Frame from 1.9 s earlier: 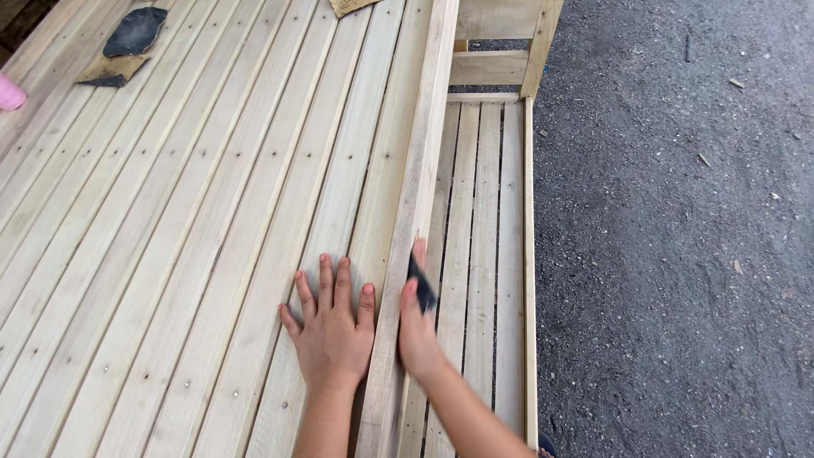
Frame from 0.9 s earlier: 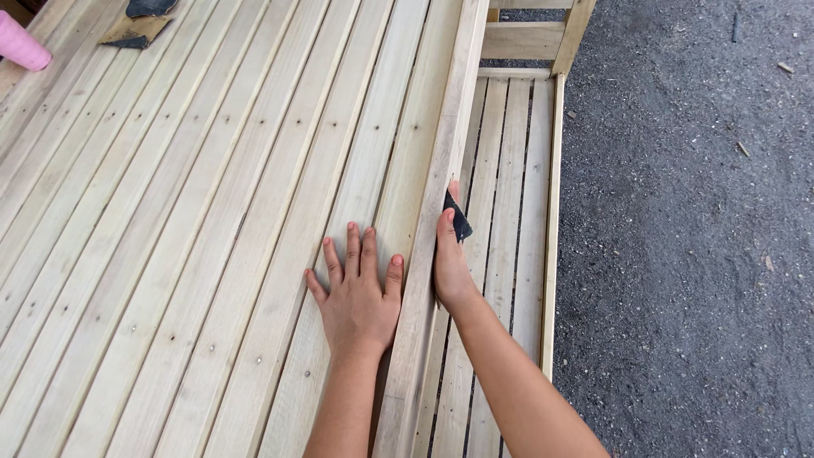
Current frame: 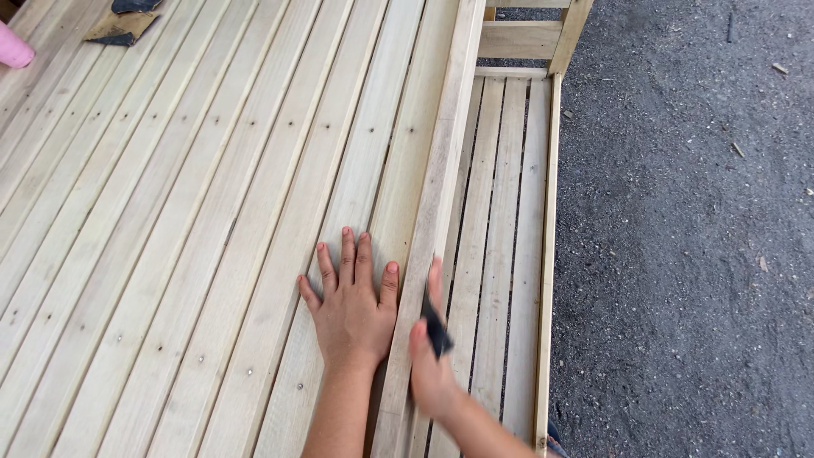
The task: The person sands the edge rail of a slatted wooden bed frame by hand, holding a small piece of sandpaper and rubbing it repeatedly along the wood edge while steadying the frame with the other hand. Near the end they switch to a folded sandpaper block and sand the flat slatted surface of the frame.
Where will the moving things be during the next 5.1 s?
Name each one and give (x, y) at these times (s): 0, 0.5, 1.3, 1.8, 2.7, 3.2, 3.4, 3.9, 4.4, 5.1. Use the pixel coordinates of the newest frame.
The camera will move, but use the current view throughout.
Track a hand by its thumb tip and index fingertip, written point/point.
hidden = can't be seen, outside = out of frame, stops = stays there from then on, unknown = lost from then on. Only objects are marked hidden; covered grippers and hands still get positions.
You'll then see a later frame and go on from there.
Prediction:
folded black sandpaper with tan backing: (436, 328) (423, 367) (462, 200) (453, 246) (450, 297) (461, 240) (442, 341) (448, 297) (456, 242) (436, 342)
left hand: (396, 266)/(363, 235) (396, 266)/(364, 235) (396, 268)/(363, 235) (400, 252)/(366, 223) (402, 246)/(368, 217) stops
right hand: (418, 326)/(437, 271) (412, 359)/(417, 295) (455, 194)/(450, 174) (446, 237)/(451, 205) (438, 286)/(443, 257) (456, 230)/(442, 211) (433, 323)/(436, 297) (438, 286)/(444, 253) (446, 240)/(450, 214) (426, 329)/(438, 275)

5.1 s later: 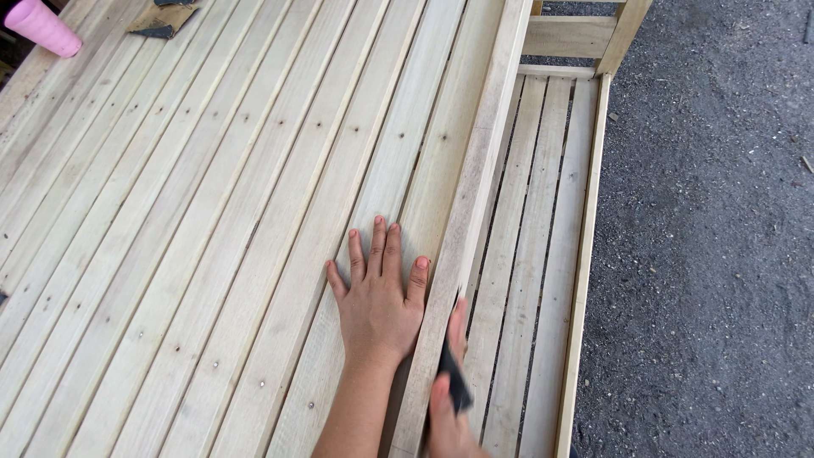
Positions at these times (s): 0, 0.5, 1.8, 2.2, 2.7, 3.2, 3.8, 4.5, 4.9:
folded black sandpaper with tan backing: (454, 379) (487, 233) (465, 347) (493, 224) (497, 323) (475, 412) outside outside outside
left hand: (427, 263)/(393, 228) (426, 262)/(394, 226) (426, 261)/(393, 224) (424, 255)/(396, 224) (376, 371)/(357, 326) outside outside outside outside
right hand: (443, 366)/(461, 302) (474, 235)/(482, 195) (456, 331)/(464, 290) (485, 215)/(483, 189) (410, 343)/(420, 284) (358, 456)/(366, 374) outside/(373, 414) outside outside/(433, 423)

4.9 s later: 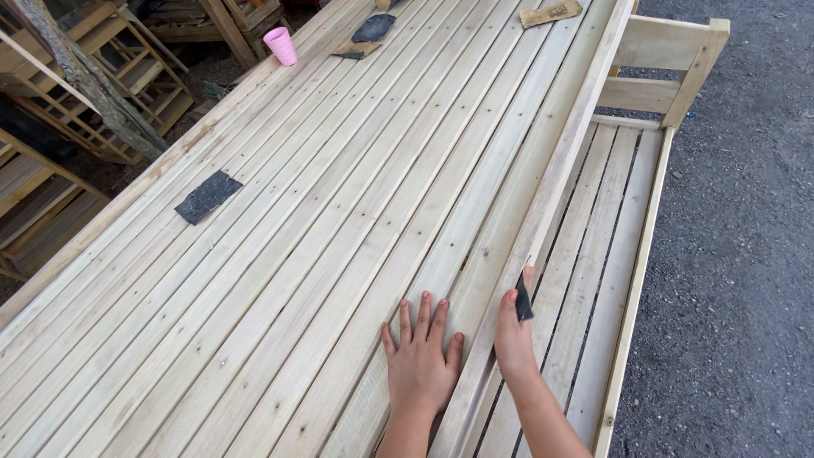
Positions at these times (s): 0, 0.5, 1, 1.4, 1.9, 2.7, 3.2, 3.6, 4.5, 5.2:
folded black sandpaper with tan backing: (523, 299) (524, 282) (532, 277) (514, 312) (518, 320) (513, 324) (516, 320) (534, 285) (527, 307) (547, 266)
left hand: (459, 335)/(442, 302) (464, 323)/(446, 294) (467, 317)/(448, 288) (471, 306)/(454, 274) (471, 306)/(454, 276) (471, 306)/(454, 277) (472, 303)/(455, 274) stops
right hand: (511, 295)/(528, 273) (511, 277)/(533, 260) (522, 269)/(538, 250) (483, 305)/(526, 277) (508, 310)/(527, 283) (500, 310)/(522, 284) (506, 317)/(524, 283) (525, 283)/(531, 258) (525, 299)/(516, 282) (544, 245)/(516, 238)

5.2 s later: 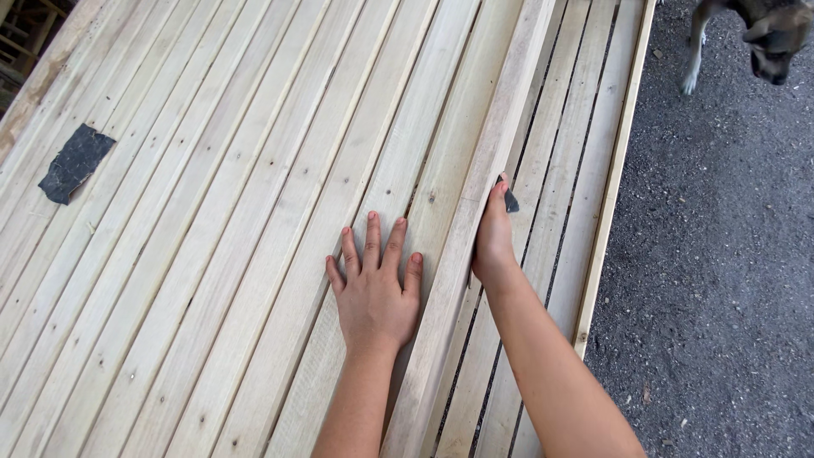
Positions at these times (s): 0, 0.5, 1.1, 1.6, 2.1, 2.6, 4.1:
folded black sandpaper with tan backing: (510, 200) (507, 205) (512, 194) (501, 212) (490, 253) (483, 274) (469, 301)
right hand: (504, 175)/(471, 167) (500, 186)/(480, 170) (502, 169)/(463, 169) (494, 195)/(486, 176) (480, 243)/(476, 226) (477, 259)/(472, 238) (462, 288)/(477, 253)

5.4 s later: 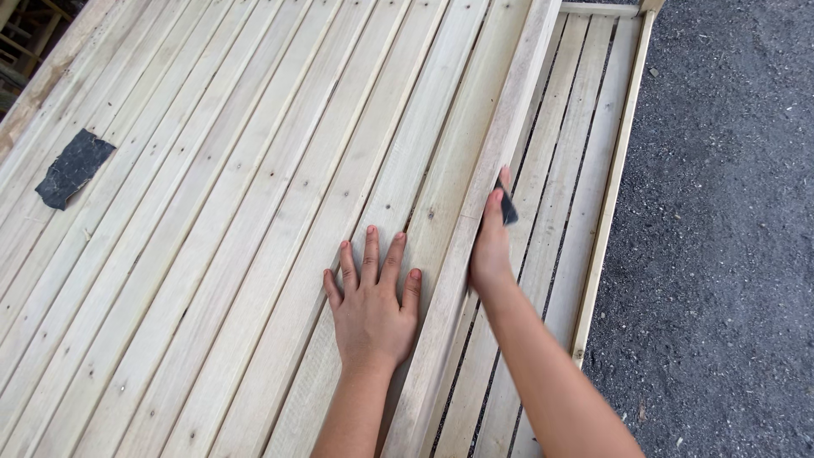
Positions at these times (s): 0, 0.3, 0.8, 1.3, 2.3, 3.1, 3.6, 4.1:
folded black sandpaper with tan backing: (507, 206) (496, 242) (500, 238) (491, 272) (443, 398) (468, 347) (479, 322) (468, 338)
left hand: (419, 273)/(399, 237) (419, 271)/(400, 235) (420, 265)/(401, 228) (412, 312)/(386, 271) (375, 417)/(350, 366) (377, 413)/(351, 361) (381, 409)/(353, 361) (382, 399)/(356, 350)
right hand: (500, 192)/(499, 168) (487, 232)/(487, 209) (494, 224)/(479, 199) (485, 254)/(472, 230) (426, 402)/(447, 345) (458, 338)/(435, 307) (468, 300)/(434, 276) (459, 332)/(459, 295)

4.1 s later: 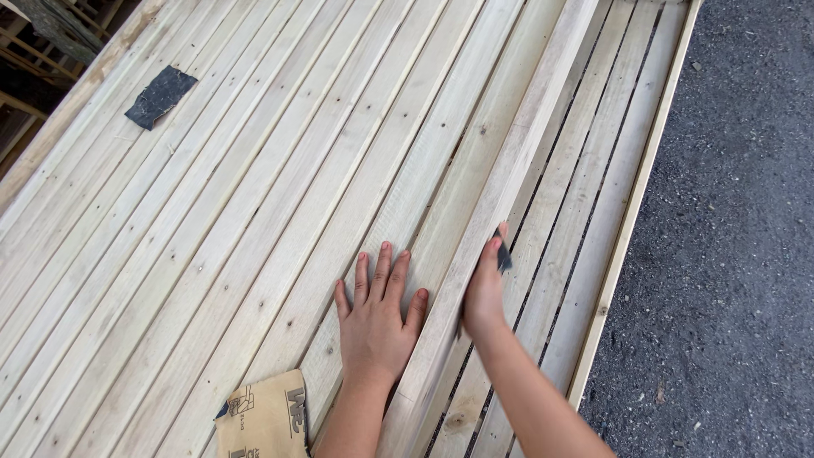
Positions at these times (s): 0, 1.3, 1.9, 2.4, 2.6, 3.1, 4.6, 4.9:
folded black sandpaper with tan backing: (504, 254) (513, 230) (546, 156) (564, 120) (532, 197) (538, 183) (492, 291) (498, 282)
left hand: (425, 290)/(403, 253) (434, 270)/(411, 232) (466, 201)/(442, 169) (472, 187)/(449, 158) (472, 187)/(451, 156) (472, 188)/(449, 158) (438, 283)/(424, 241) (437, 284)/(424, 244)
right hand: (498, 240)/(496, 223) (504, 211)/(478, 198) (537, 139)/(512, 135) (557, 98)/(518, 104) (524, 180)/(507, 181) (535, 163)/(507, 155) (490, 266)/(491, 245) (492, 267)/(490, 247)

